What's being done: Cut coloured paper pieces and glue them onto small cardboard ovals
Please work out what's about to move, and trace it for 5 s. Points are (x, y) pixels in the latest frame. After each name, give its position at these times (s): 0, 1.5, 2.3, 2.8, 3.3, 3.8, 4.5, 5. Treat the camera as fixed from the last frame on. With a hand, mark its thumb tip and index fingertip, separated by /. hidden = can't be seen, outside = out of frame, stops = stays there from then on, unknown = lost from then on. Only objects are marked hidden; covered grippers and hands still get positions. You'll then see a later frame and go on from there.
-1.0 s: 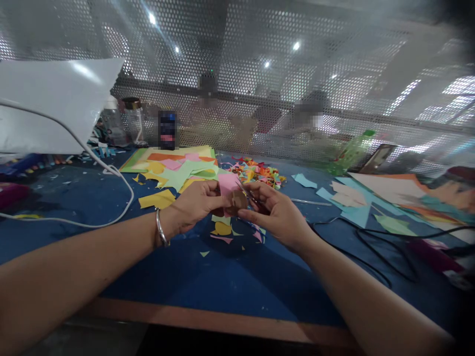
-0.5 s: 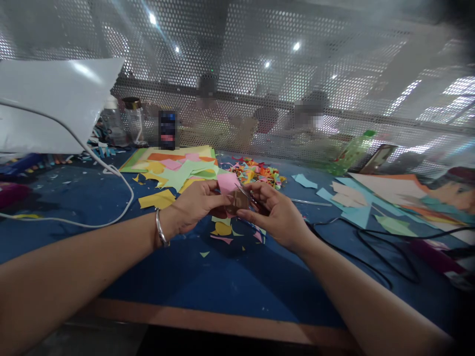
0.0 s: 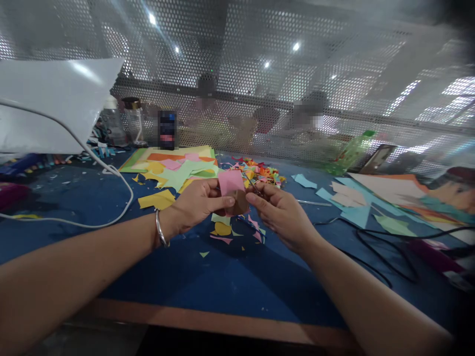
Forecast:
cardboard oval with pink paper: (234, 192) (226, 181) (236, 184) (235, 182) (239, 184) (239, 184) (240, 185) (240, 189)
left hand: (240, 203)/(239, 195) (230, 188)/(230, 189) (236, 193)/(235, 192) (234, 191)/(227, 177) (233, 192)/(226, 169) (233, 192)/(226, 172) (234, 192)/(227, 173) (234, 196)/(227, 174)
right hand: (246, 195)/(246, 195) (250, 187)/(253, 204) (248, 193)/(252, 212) (248, 191)/(255, 212) (248, 193)/(255, 215) stops

